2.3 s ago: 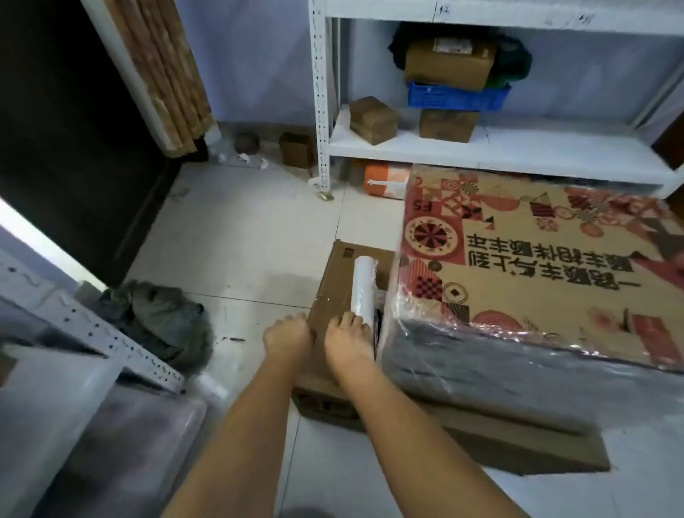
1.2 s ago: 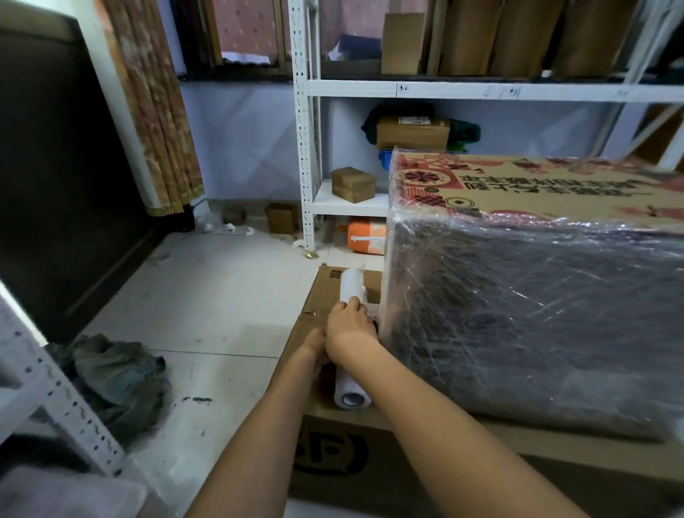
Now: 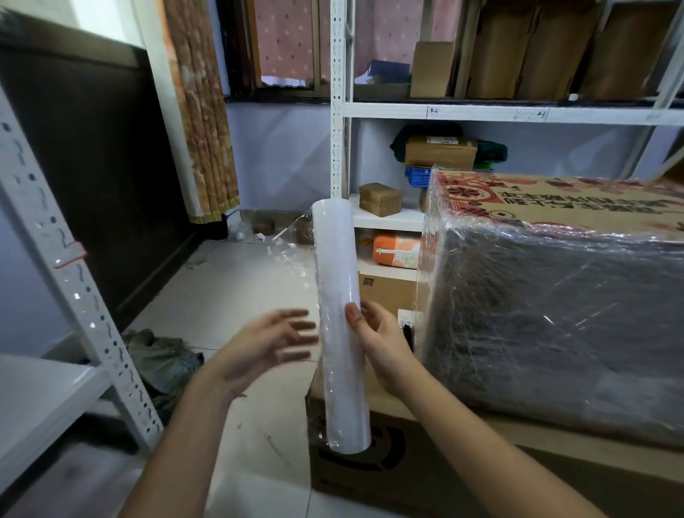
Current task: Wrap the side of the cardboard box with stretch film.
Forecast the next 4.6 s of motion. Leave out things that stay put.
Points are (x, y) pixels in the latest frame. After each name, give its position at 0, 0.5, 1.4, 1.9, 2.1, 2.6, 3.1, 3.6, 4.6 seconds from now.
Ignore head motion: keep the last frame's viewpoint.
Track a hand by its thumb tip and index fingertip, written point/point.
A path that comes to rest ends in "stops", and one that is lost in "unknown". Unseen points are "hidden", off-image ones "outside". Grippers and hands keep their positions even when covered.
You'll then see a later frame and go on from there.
roll of stretch film: (341, 326) (467, 359) (528, 335) (525, 322) (525, 322) (521, 324) (520, 327) (516, 336) (515, 339)
left hand: (309, 330)/(312, 315) (396, 243)/(407, 253) (440, 207)/(445, 216) (428, 210)/(436, 219) (427, 211)/(433, 221) (436, 226)/(433, 232) (496, 241)/(484, 192) (435, 320)/(439, 326) (439, 343)/(446, 337)
right hand: (343, 305)/(342, 302) (482, 371)/(457, 318) (531, 331)/(527, 309) (508, 305)/(513, 305) (506, 312)/(518, 303) (501, 319)/(519, 303) (507, 323)/(520, 305) (498, 320)/(516, 303) (490, 317)/(517, 302)

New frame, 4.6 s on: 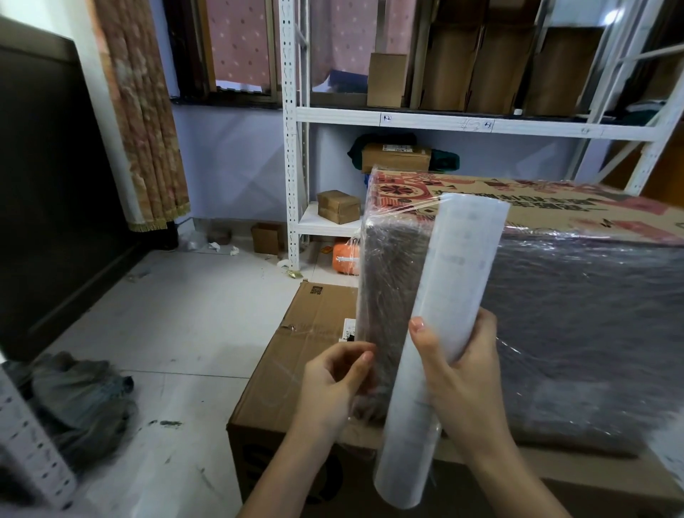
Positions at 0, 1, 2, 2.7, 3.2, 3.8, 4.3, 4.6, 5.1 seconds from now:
left hand: (368, 356)/(376, 349) (359, 347)/(363, 352) (354, 333)/(356, 350) (388, 330)/(362, 289) (344, 243)/(359, 251) (360, 232)/(363, 244) (378, 230)/(363, 190) (345, 273)/(361, 267) (351, 371)/(355, 372)

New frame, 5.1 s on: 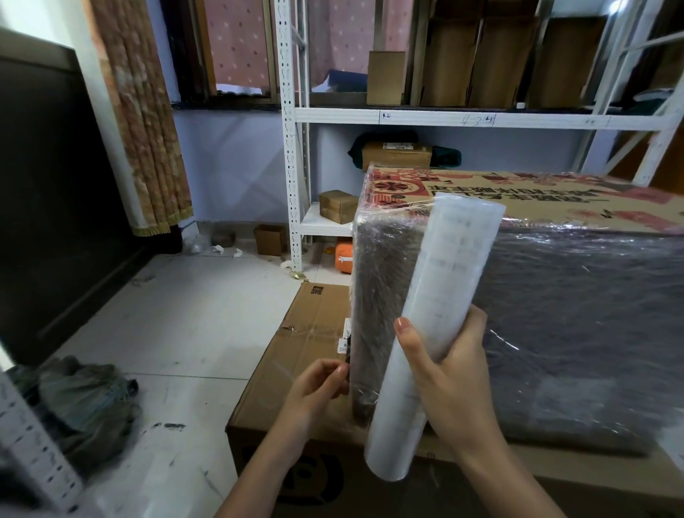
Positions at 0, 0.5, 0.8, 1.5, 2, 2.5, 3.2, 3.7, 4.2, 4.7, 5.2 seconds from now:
left hand: (348, 370)/(353, 371) (340, 366)/(349, 378) (347, 362)/(355, 373) (335, 357)/(354, 379) (351, 393)/(353, 391) (348, 398)/(344, 395) (379, 386)/(356, 346) (367, 374)/(353, 351) (358, 314)/(324, 265) (387, 192)/(399, 212) (389, 197)/(395, 212)
right hand: (399, 331)/(433, 299) (396, 330)/(433, 299) (396, 329)/(434, 300) (396, 330)/(434, 300) (393, 328)/(433, 298) (394, 328)/(436, 297) (389, 322)/(435, 301) (395, 327)/(434, 298) (376, 336)/(432, 298) (380, 342)/(441, 305) (393, 359)/(436, 306)

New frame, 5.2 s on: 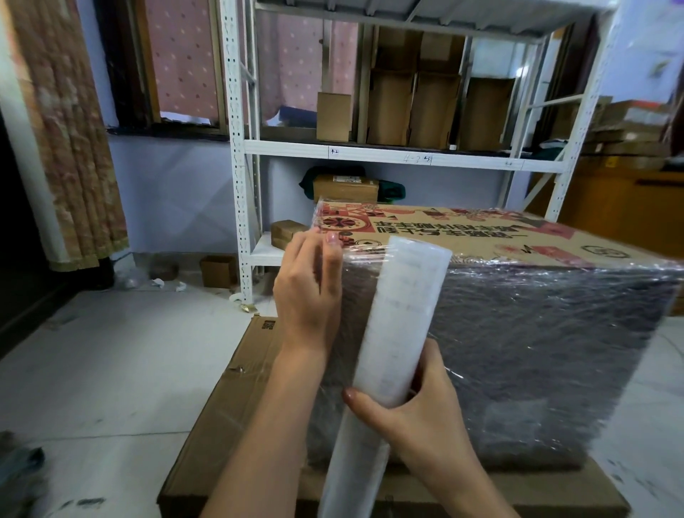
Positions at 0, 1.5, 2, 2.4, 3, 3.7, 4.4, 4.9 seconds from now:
roll of stretch film: (383, 379) (449, 378) (483, 377) (479, 377) (528, 364) (532, 367) (560, 354) (564, 369)
left hand: (331, 237)/(340, 249) (332, 234)/(330, 228) (326, 238)/(336, 231) (387, 267)/(373, 230) (381, 252)/(356, 232) (401, 239)/(385, 254) (402, 235)/(387, 245) (386, 229)/(375, 220)
right hand: (341, 403)/(382, 343) (404, 364)/(447, 339) (439, 368)/(507, 350) (462, 369)/(488, 341) (473, 345)/(541, 327) (468, 354)/(549, 335) (548, 334)/(571, 317) (523, 339)/(583, 336)

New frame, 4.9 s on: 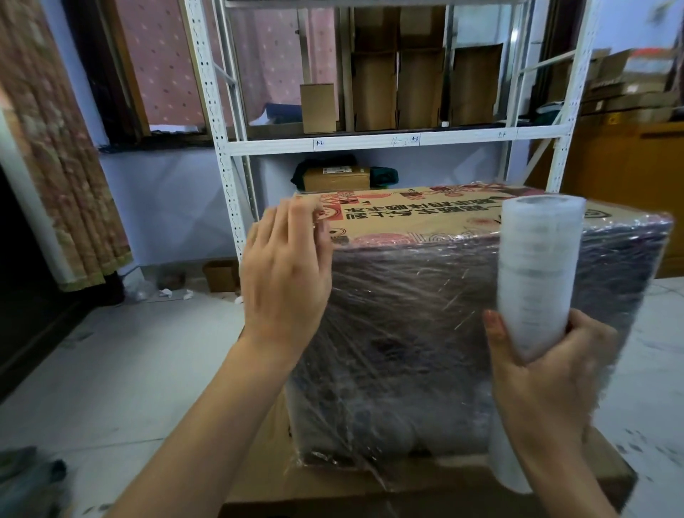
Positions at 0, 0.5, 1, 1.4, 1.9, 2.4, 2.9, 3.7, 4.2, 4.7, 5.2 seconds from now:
roll of stretch film: (530, 342) (537, 328) (532, 332) (532, 335) (528, 340) (532, 335) (531, 349) (569, 341) (598, 321) (642, 313) (634, 314)
left hand: (324, 215)/(313, 207) (354, 473)/(387, 439) (366, 499)/(399, 469) (357, 403)/(388, 368) (354, 446)/(389, 406) (391, 372)/(423, 338) (413, 245)/(384, 202) (399, 221)/(373, 225) (397, 219)/(367, 225) (392, 218)/(367, 229) (467, 428)/(497, 385)
right hand: (484, 315)/(551, 305) (487, 307)/(559, 309) (486, 313)/(556, 313) (487, 317)/(555, 312) (480, 315)/(546, 312) (483, 321)/(550, 293) (537, 330)/(533, 297) (520, 327)/(567, 274) (588, 340)/(591, 286) (585, 303)/(665, 266) (554, 305)/(648, 272)

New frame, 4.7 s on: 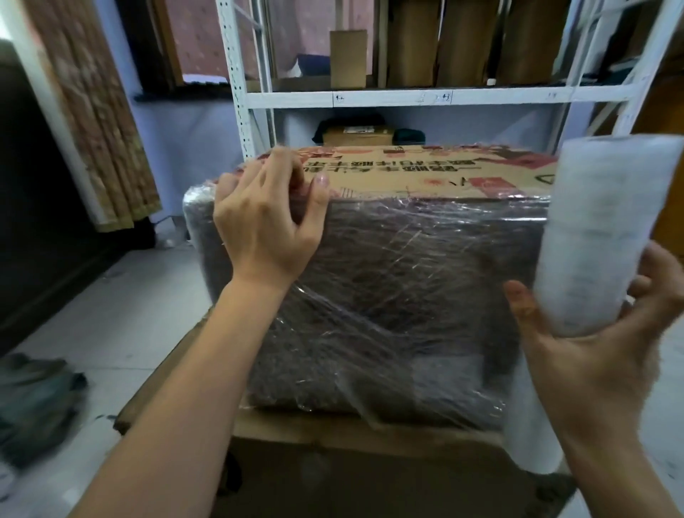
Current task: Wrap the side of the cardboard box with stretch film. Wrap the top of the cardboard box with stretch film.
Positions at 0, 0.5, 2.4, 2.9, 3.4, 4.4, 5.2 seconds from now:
roll of stretch film: (579, 301) (572, 302) hidden hidden (548, 99) (530, 62) (564, 54)
large cardboard box with red print: (411, 283) (411, 283) (411, 283) (395, 202) (377, 111) (385, 127) (385, 127)
left hand: (316, 169)/(295, 180) (393, 400)/(428, 363) unknown
right hand: (514, 283)/(624, 248) (484, 282)/(607, 255) unknown

